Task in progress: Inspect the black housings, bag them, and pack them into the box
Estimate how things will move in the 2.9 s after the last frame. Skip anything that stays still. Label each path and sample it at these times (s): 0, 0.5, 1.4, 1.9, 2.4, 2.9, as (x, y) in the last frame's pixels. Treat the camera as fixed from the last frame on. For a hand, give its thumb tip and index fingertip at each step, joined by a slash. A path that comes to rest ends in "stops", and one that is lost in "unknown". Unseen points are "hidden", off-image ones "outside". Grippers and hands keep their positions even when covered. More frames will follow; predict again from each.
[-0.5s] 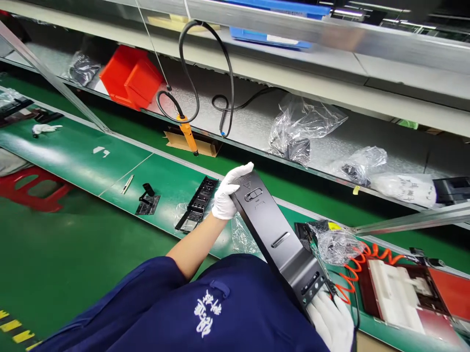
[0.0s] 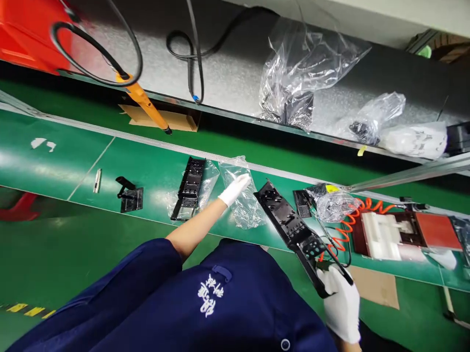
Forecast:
long black plastic housing: hidden hidden (383, 328) (382, 273) (426, 279) (408, 260)
clear plastic bag: (242, 193) (245, 191) (277, 253) stops
left hand: (251, 178)/(254, 178) (263, 220)/(259, 218) (368, 344)/(352, 310) (394, 338)/(360, 314) (409, 350)/(376, 328) (398, 333)/(365, 313)

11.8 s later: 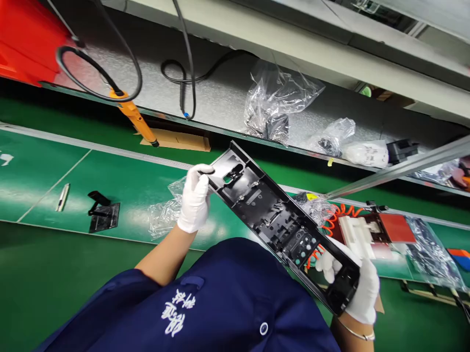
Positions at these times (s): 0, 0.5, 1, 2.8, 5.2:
long black plastic housing: (283, 225) (278, 226) (287, 227) (367, 234) (251, 194)
left hand: (206, 176)/(210, 173) (204, 173)/(209, 174) (216, 174)/(218, 169) (312, 212)/(296, 195) (224, 177)/(247, 170)

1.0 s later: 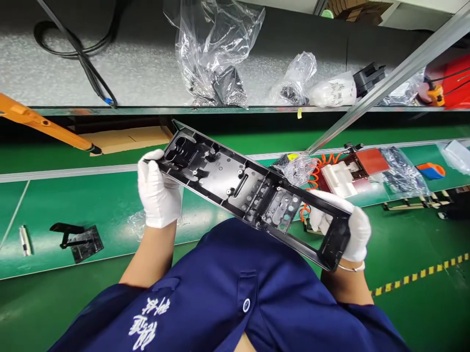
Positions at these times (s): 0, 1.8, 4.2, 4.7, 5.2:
long black plastic housing: (253, 194) (338, 174) (219, 172) stops
left hand: (153, 161)/(159, 155) (276, 170)/(257, 157) (172, 163)/(203, 147) (166, 169)/(198, 151) (169, 168)/(202, 151)
right hand: (345, 209)/(307, 194) (399, 164)/(369, 170) (304, 160)/(304, 157) unknown

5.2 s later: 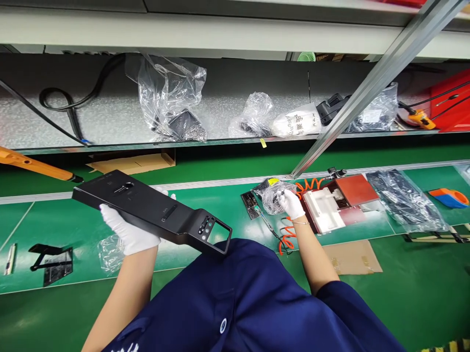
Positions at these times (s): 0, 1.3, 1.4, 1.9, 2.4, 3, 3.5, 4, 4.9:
long black plastic housing: (152, 210) (130, 228) (149, 231) (186, 222) (175, 232) (169, 233) (177, 227) (245, 205) (347, 260)
small black plastic insert: hidden (235, 227) (191, 212) (109, 204) (123, 199) (136, 197) (137, 194) (232, 166) (332, 224)
left hand: (80, 209)/(133, 188) (48, 240)/(118, 190) (77, 233)/(137, 189) (131, 216)/(155, 195) (127, 212)/(160, 189) (122, 214)/(160, 190) (110, 219)/(155, 189) (211, 191)/(225, 190) (302, 248)/(292, 243)
right hand: (279, 187)/(277, 186) (237, 227)/(235, 236) (196, 208)/(191, 213) (106, 193)/(110, 196) (97, 200)/(112, 172) (97, 185)/(116, 166) (155, 184)/(162, 160) (273, 246)/(269, 233) (376, 288)/(363, 278)

